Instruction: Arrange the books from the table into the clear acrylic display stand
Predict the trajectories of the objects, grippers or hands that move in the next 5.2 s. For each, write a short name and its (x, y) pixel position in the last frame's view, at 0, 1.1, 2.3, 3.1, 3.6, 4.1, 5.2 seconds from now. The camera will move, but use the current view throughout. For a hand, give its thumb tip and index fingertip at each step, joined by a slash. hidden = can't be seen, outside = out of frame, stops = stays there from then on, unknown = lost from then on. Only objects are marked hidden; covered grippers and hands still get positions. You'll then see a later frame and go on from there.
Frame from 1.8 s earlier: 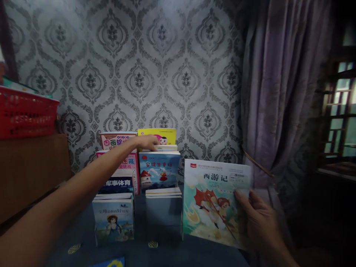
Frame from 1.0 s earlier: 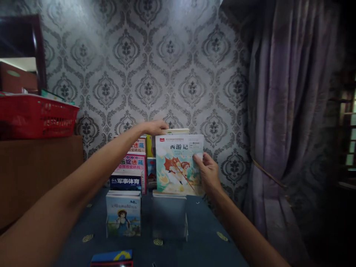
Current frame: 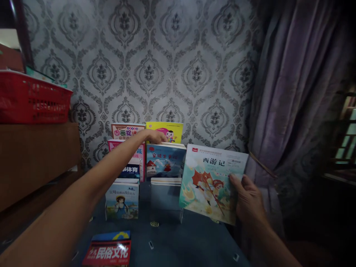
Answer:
white and green Journey to the West book: (212, 183) (211, 198) (183, 202) (174, 107) (146, 116) (170, 130) (164, 137)
left hand: (159, 147)/(163, 149) (162, 148)/(160, 147) (166, 172)/(165, 158) (152, 103)/(154, 97) unknown
right hand: (228, 174)/(229, 173) (226, 188)/(226, 186) (197, 190)/(197, 189) (185, 109)/(185, 107) (158, 117)/(158, 113) (181, 129)/(181, 126) (177, 149)/(177, 149)

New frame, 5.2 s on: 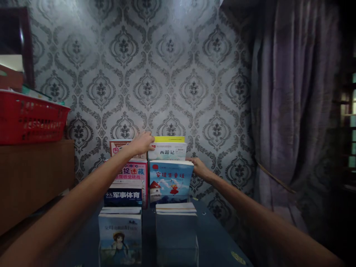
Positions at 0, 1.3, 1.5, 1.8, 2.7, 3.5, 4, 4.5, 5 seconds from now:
blue Andersen fairy tales book: (170, 182) (170, 182) (170, 182) (170, 182) (173, 188) stops
left hand: (153, 149)/(152, 145) (136, 151)/(138, 147) (136, 150)/(138, 146) (147, 147)/(150, 139) (156, 176)/(163, 170) (156, 175)/(160, 176) (157, 174)/(161, 175) (157, 172)/(162, 172) (164, 176)/(162, 169)
right hand: (182, 168)/(183, 166) (179, 168)/(177, 167) (179, 167)/(178, 168) (180, 168)/(181, 164) (183, 170)/(182, 171) (181, 164)/(185, 162) (180, 170)/(182, 170) (181, 172)/(183, 177) (182, 172)/(190, 165)

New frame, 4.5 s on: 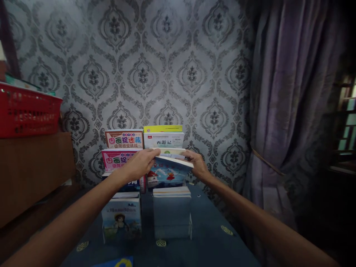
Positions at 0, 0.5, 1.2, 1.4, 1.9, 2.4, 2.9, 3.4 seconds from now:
blue Andersen fairy tales book: (169, 173) (168, 172) (168, 162) (165, 132) (170, 127) (171, 142) (167, 144) (175, 147)
white and grey book with line drawing: (170, 153) (175, 153) (168, 184) (166, 174) (170, 172) (170, 172) (169, 172) (167, 167)
left hand: (153, 160)/(158, 160) (160, 163)/(159, 156) (162, 145)/(160, 144) (157, 115)/(155, 114) (161, 108)/(161, 106) (160, 133)/(165, 132) (157, 139)/(160, 138) (165, 146)/(159, 150)
right hand: (176, 159)/(179, 163) (177, 159)/(186, 152) (175, 164)/(172, 162) (175, 164)/(173, 163) (180, 172)/(174, 168) (178, 173)/(177, 171) (175, 175)/(173, 169) (174, 162)/(176, 162)

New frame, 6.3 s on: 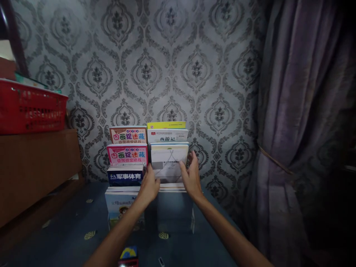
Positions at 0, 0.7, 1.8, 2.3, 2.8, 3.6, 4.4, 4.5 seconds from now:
right hand: (181, 162)/(190, 151) (185, 163)/(186, 156) (183, 166)/(186, 159) (189, 151)/(184, 153) (177, 148)/(176, 148) (176, 149)/(178, 148) (139, 162)/(144, 147) (139, 162)/(144, 147)

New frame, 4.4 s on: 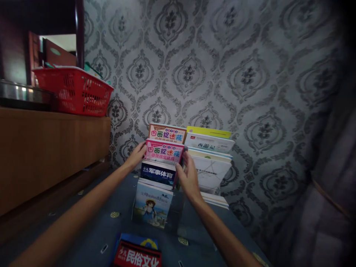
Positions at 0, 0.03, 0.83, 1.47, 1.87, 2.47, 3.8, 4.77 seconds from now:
left hand: (149, 145)/(150, 143) (149, 146)/(150, 142) (150, 153)/(150, 145) (164, 143)/(165, 130) (191, 138)/(195, 128) (197, 133)/(192, 132) (181, 138)/(186, 130) (188, 139)/(189, 133)
right hand: (177, 163)/(183, 149) (177, 163)/(183, 149) (165, 160)/(177, 146) (188, 167)/(189, 151) unknown

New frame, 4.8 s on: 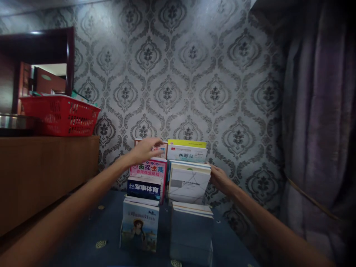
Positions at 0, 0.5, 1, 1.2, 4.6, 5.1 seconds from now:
right hand: (203, 166)/(202, 168) (232, 193)/(225, 186) unknown

